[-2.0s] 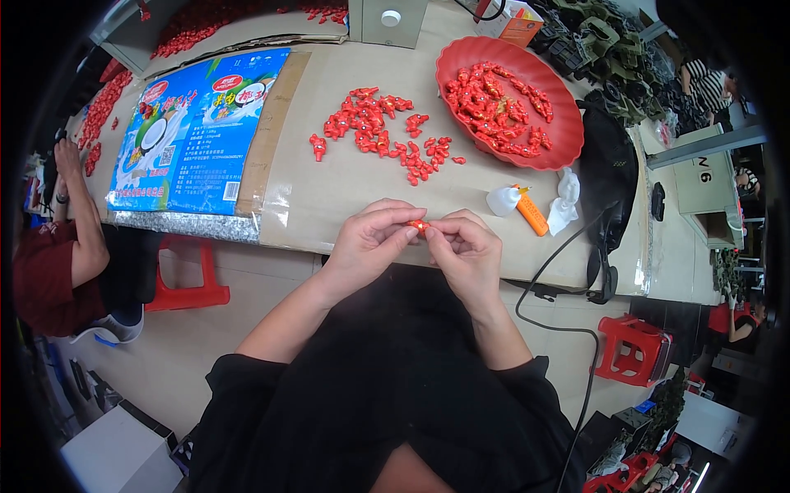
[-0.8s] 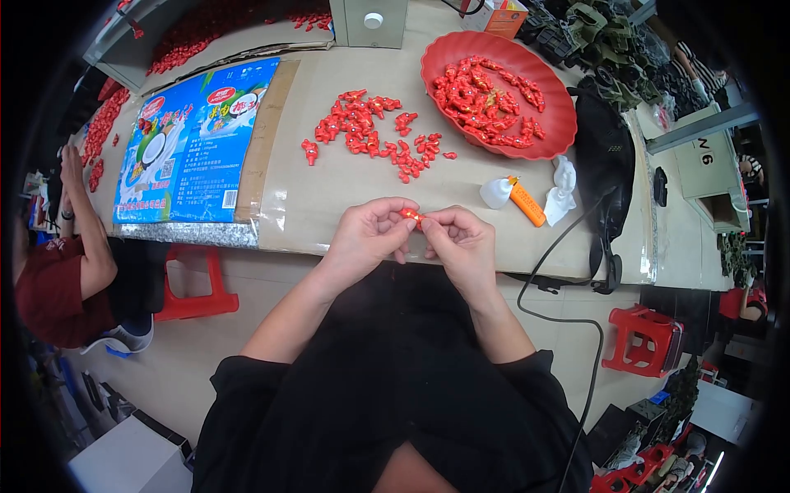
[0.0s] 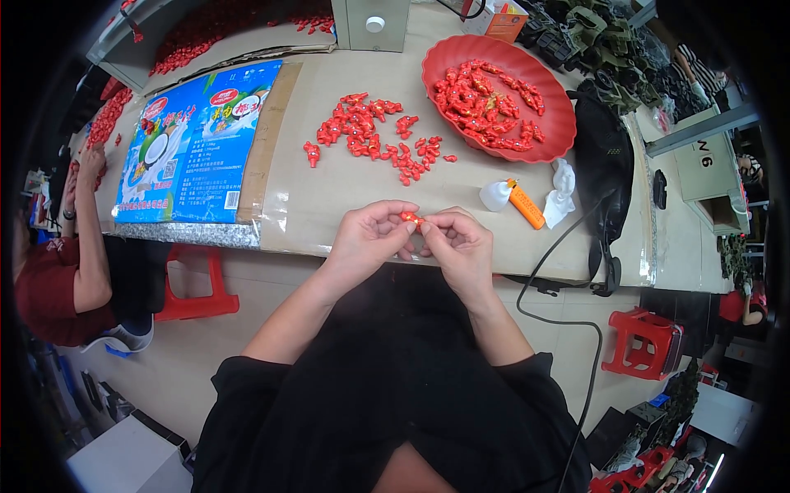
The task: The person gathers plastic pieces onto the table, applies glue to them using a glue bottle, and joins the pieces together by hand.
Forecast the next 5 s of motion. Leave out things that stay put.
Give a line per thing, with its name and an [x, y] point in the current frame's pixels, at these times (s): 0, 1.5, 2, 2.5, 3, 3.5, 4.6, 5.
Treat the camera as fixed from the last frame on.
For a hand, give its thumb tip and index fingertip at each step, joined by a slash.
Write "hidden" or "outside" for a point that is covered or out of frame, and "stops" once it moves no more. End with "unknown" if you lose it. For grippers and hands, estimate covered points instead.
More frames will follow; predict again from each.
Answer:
white glue bottle with yellow nozzle: [495, 196] [495, 196] [495, 196] [495, 196] [495, 196] [492, 205] [475, 212] [475, 211]
joined red plastic figurine: [411, 218] [413, 219] [414, 218] [464, 139] hidden hidden hidden hidden
red plastic figurine body: [312, 153] [312, 153] [312, 153] [312, 153] [312, 153] [386, 185] [409, 189] hidden
left hand: [412, 228]/[419, 211] [409, 225]/[413, 209] [409, 225]/[412, 209] [464, 154]/[464, 139] [315, 156]/[297, 141] [384, 200]/[384, 171] [413, 204]/[408, 181] unknown
right hand: [426, 227]/[423, 226] [431, 232]/[429, 221] [430, 233]/[428, 222] [508, 229]/[519, 221] [492, 208]/[525, 184] [498, 210]/[500, 187] [471, 220]/[484, 202] [470, 218]/[483, 201]

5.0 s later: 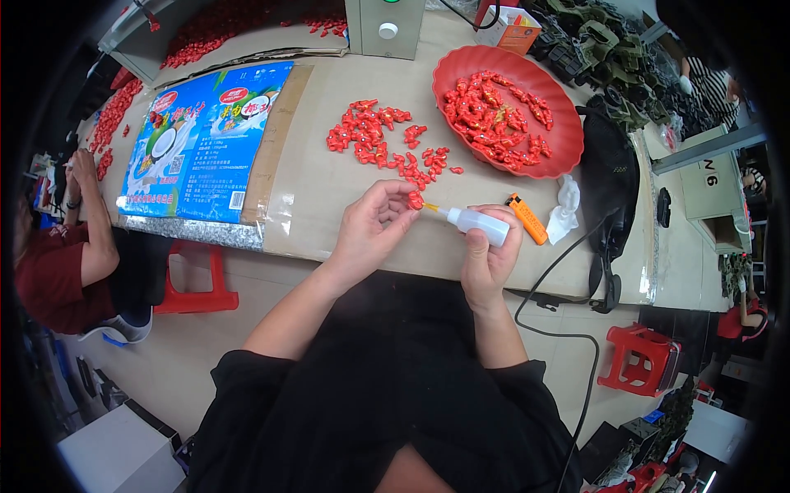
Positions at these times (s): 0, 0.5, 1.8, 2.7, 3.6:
white glue bottle with yellow nozzle: [479, 224] [477, 225] [478, 226] [477, 226] [490, 208]
right hand: [473, 231]/[487, 214] [471, 231]/[485, 214] [472, 232]/[488, 215] [469, 232]/[484, 215] [478, 211]/[496, 197]

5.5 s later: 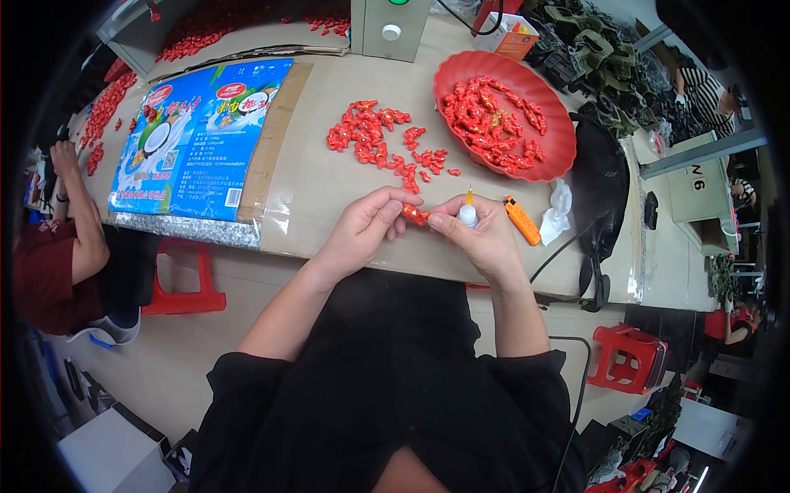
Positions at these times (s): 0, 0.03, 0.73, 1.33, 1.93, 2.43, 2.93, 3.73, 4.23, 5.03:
white glue bottle with yellow nozzle: [468, 216] [468, 216] [464, 219] [459, 220] [455, 223] [451, 224] [451, 222] [446, 223] [452, 229] [452, 227]
left hand: [400, 205]/[420, 207] [400, 205]/[420, 207] [410, 219]/[428, 202] [408, 217]/[426, 199] [411, 223]/[426, 204] [410, 223]/[426, 206] [411, 224]/[426, 205] [410, 223]/[424, 205] [406, 218]/[423, 198] [411, 222]/[419, 205]

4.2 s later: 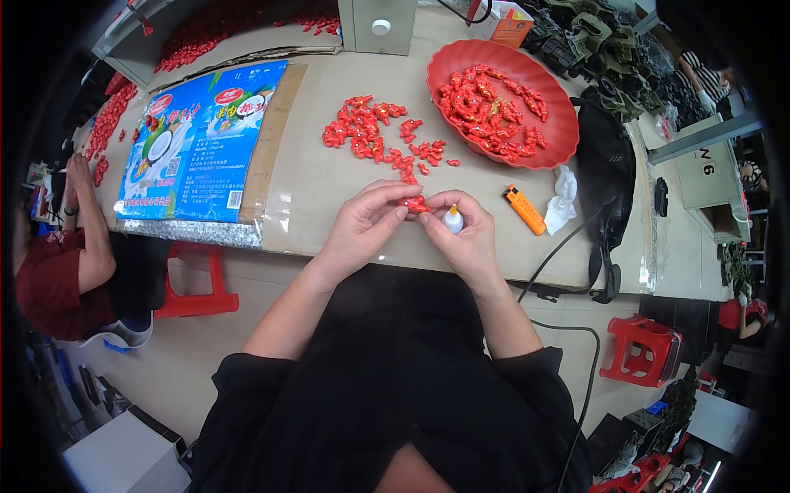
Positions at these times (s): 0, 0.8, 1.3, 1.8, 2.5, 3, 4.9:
white glue bottle with yellow nozzle: [453, 221] [454, 219] [473, 216] [475, 220] [463, 197] [478, 181] [471, 212]
red plastic figurine body: [413, 205] [409, 206] [421, 175] hidden hidden hidden hidden
small red plastic tip piece: [427, 208] [420, 211] [436, 175] hidden hidden hidden hidden
red plastic figurine body: hidden hidden hidden hidden [380, 171] [421, 196] [410, 191]
left hand: [405, 211]/[422, 191] [411, 216]/[418, 198] [428, 182]/[430, 169] [444, 138]/[446, 126] [377, 179]/[380, 153] [420, 214]/[425, 186] [410, 208]/[411, 181]
right hand: [426, 218]/[429, 209] [426, 216]/[429, 212] [451, 204]/[456, 191] [458, 206]/[463, 193] [466, 195]/[467, 172] [494, 184]/[482, 171] [462, 215]/[476, 204]

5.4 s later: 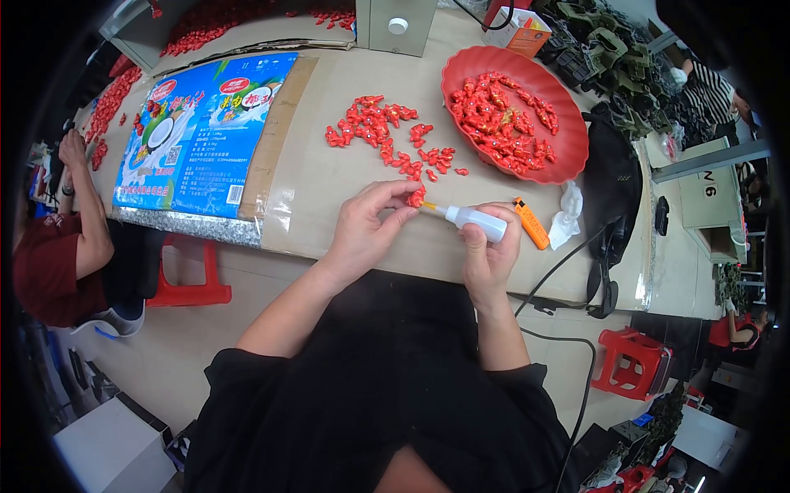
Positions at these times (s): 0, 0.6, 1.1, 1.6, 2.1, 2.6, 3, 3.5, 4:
white glue bottle with yellow nozzle: [476, 223] [478, 224] [476, 224] [475, 226] [473, 226] [500, 200] [482, 186] [489, 188] [478, 229]
red plastic figurine body: [416, 197] [415, 197] [413, 196] [413, 196] [414, 197] [402, 186] [404, 187] [409, 189] [427, 210]
small red plastic tip piece: [462, 171] [462, 171] [462, 171] [462, 171] [462, 171] [462, 171] [462, 171] [458, 189] [453, 211]
left hand: [413, 213]/[415, 187] [414, 213]/[414, 187] [412, 212]/[413, 187] [412, 212]/[412, 187] [412, 214]/[413, 189] [403, 202]/[398, 170] [403, 205]/[400, 175] [408, 205]/[410, 179] [415, 212]/[431, 201]
right hand: [467, 225]/[480, 215] [469, 228]/[485, 213] [465, 227]/[484, 214] [462, 229]/[481, 218] [459, 227]/[481, 216] [490, 206]/[506, 183] [470, 178]/[481, 168] [471, 185]/[480, 185] [465, 210]/[458, 205]

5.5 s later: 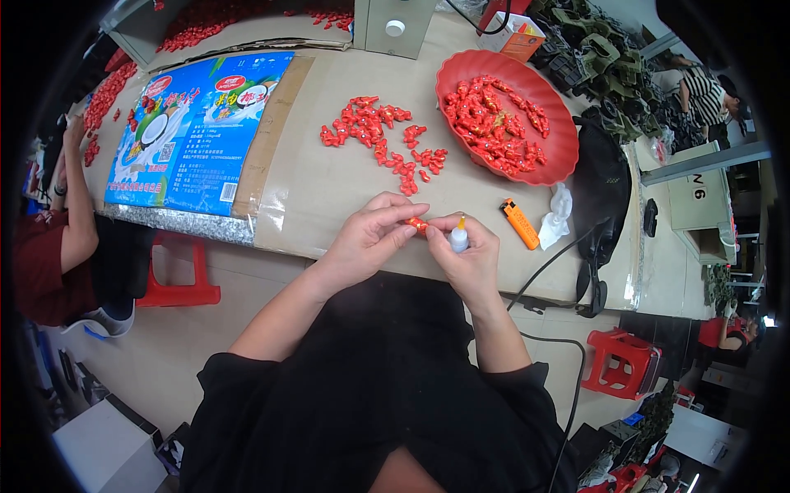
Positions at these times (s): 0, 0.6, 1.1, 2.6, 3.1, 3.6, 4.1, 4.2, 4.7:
red plastic figurine body: [416, 224] [415, 224] [414, 224] [411, 222] [414, 217] [413, 218] [412, 221] [412, 221] [487, 148]
left hand: [413, 233]/[429, 212] [411, 232]/[430, 216] [412, 233]/[431, 216] [411, 233]/[430, 216] [412, 229]/[423, 198] [412, 232]/[420, 195] [413, 231]/[425, 210] [413, 231]/[426, 210] [482, 160]/[486, 138]

